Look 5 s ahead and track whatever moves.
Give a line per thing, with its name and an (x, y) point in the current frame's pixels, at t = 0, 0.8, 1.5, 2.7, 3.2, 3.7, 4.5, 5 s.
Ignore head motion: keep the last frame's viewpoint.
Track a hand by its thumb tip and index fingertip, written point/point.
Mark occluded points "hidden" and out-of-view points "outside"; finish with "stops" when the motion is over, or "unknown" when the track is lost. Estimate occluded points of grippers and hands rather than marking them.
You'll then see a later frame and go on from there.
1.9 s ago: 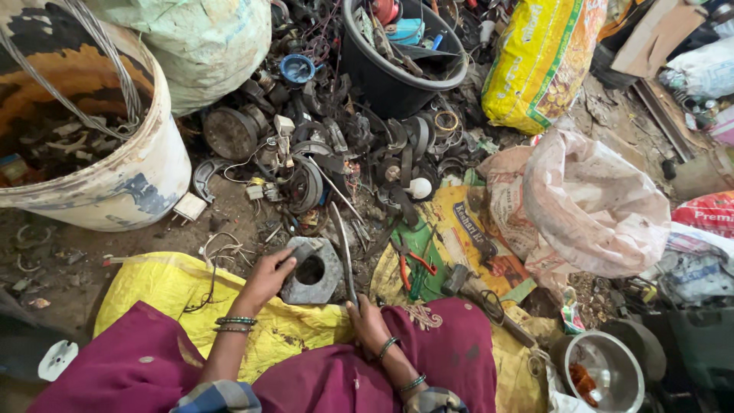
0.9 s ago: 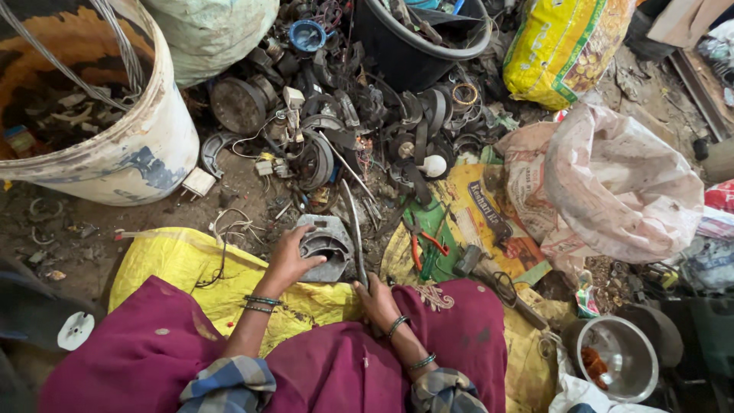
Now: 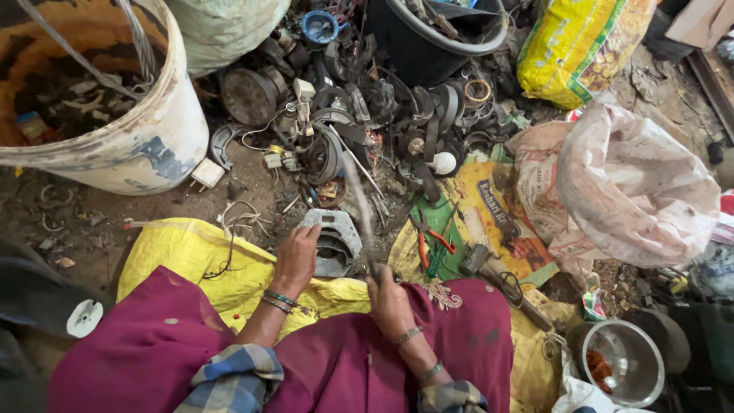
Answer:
long curved machete: (365, 224) (355, 230) (356, 231) (418, 202) (395, 208) (387, 221) (497, 197) (439, 195)
curved metal brake shoe: (333, 239) (320, 227) (313, 221) (321, 214) stops
left hand: (314, 247)/(318, 227) (311, 239)/(306, 215) (310, 234)/(301, 218) (308, 229)/(307, 209) (308, 230)/(309, 211) (306, 228)/(308, 208) (313, 232)/(313, 211) (311, 231)/(312, 211)
right hand: (369, 280)/(377, 273) (365, 281)/(373, 277) (362, 283)/(371, 278) (396, 271)/(396, 262) (395, 271)/(400, 265) (390, 273)/(393, 275) (431, 265)/(424, 267) (419, 260)/(415, 266)

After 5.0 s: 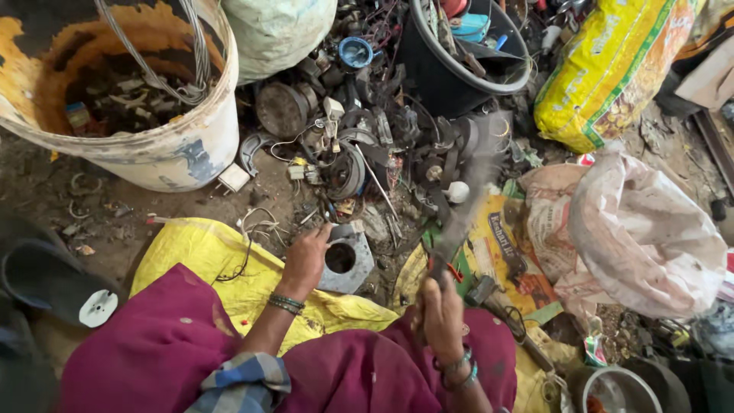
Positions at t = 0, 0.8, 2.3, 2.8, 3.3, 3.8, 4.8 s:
long curved machete: (458, 224) (365, 245) (491, 233) (452, 215) (420, 213) (406, 227) (387, 247)
right hand: (432, 285)/(427, 291) (394, 299)/(399, 300) (418, 295)/(413, 292) (421, 285)/(416, 290) (404, 286)/(403, 287) (399, 287)/(397, 298) (381, 289)/(382, 301)

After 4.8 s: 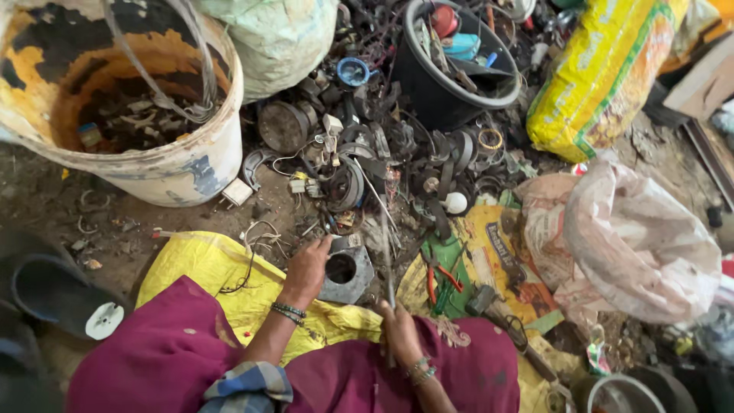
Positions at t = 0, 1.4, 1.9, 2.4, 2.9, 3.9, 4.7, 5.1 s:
long curved machete: (387, 258) (375, 278) (376, 277) (375, 277) (376, 278) (447, 264) (371, 250) (504, 265)
curved metal brake shoe: (343, 242) (337, 245) (310, 215) (310, 234) (335, 243) (340, 242) (334, 244) (338, 239)
left hand: (326, 255)/(330, 237) (333, 264)/(325, 239) (317, 235)/(299, 225) (304, 229)/(297, 224) (335, 241)/(326, 235) (331, 239)/(336, 241) stops
right hand: (381, 300)/(382, 311) (377, 309)/(376, 324) (374, 311)/(373, 323) (369, 316)/(369, 320) (370, 318)/(374, 312) (407, 325)/(417, 304) (382, 313)/(391, 301) (418, 316)/(425, 300)

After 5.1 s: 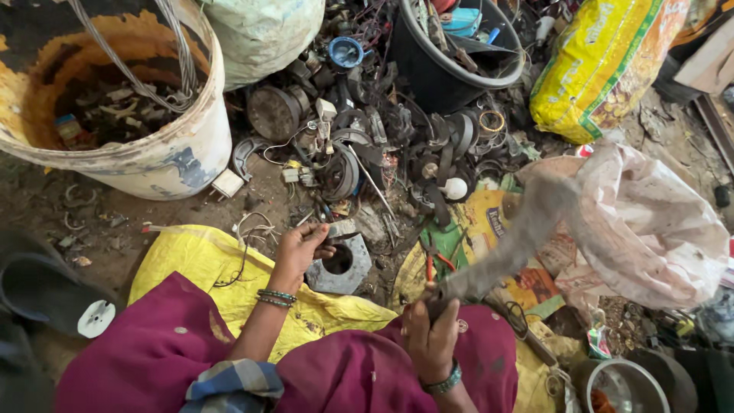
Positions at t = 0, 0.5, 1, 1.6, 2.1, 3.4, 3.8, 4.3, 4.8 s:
long curved machete: (505, 255) (463, 236) (446, 225) (463, 233) (423, 233) (525, 261) (427, 234) (405, 239) (374, 239)
left hand: (325, 226)/(330, 231) (319, 223)/(326, 230) (325, 230)/(331, 232) (321, 227)/(326, 233) (315, 225)/(320, 232) (318, 228)/(324, 232) (316, 226)/(322, 232) (308, 222)/(314, 229) (315, 225)/(318, 234)
right hand: (416, 308)/(423, 291) (416, 304)/(419, 287) (419, 304)/(417, 292) (422, 305)/(421, 296) (408, 302)/(405, 294) (420, 307)/(414, 301) (409, 303)/(405, 307) (394, 297)/(393, 301) (373, 303)/(375, 299)

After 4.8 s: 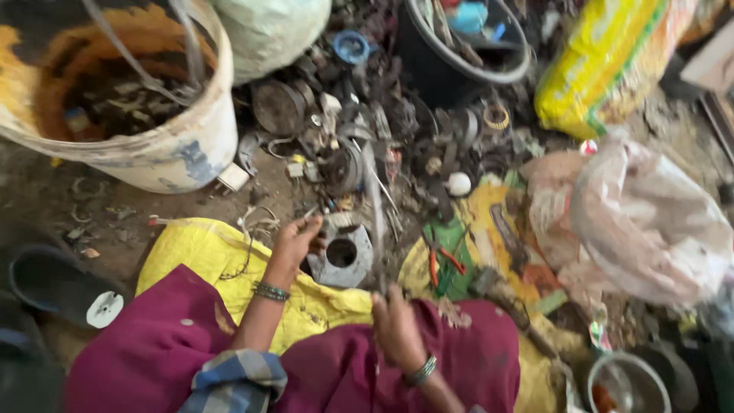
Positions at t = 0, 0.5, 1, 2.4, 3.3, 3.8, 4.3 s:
long curved machete: (378, 233) (374, 234) (380, 251) (546, 254) (382, 236) (397, 251) (375, 259)
right hand: (377, 296)/(379, 292) (380, 300)/(383, 298) (376, 296)/(383, 296) (422, 285)/(419, 281) (385, 301)/(386, 300) (389, 299)/(390, 305) (374, 304)/(377, 309)

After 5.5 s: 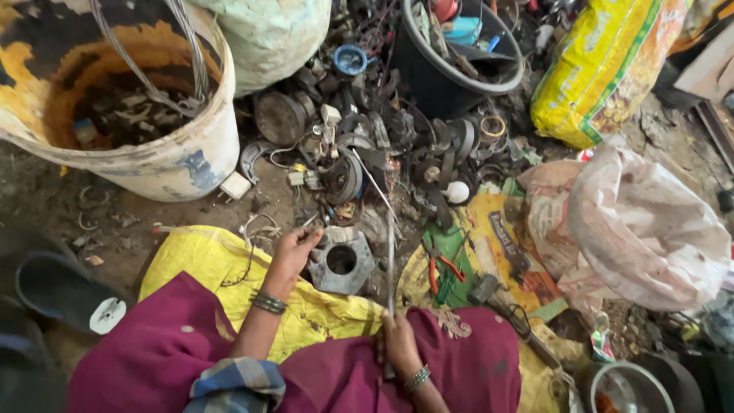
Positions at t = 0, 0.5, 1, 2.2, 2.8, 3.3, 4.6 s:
long curved machete: (391, 275) (401, 239) (397, 250) stops
curved metal brake shoe: (333, 235) (343, 244) (338, 259) (333, 254) (342, 244) (341, 237) (326, 234)
wooden-handled hammer: (509, 313) (509, 313) (509, 313) (520, 317) (512, 306) (543, 264) (411, 238)
left hand: (323, 228)/(325, 233) (336, 240)/(338, 239) (324, 275)/(324, 262) (325, 280)/(321, 257) (335, 266)/(330, 252) (338, 261)/(334, 244) (319, 259)/(315, 244)
right hand: (383, 310)/(381, 318) (397, 264)/(408, 266) (456, 288)/(460, 271) (524, 330)/(533, 317) (508, 312)/(520, 303) (535, 286)/(528, 289) (390, 261)/(402, 250)

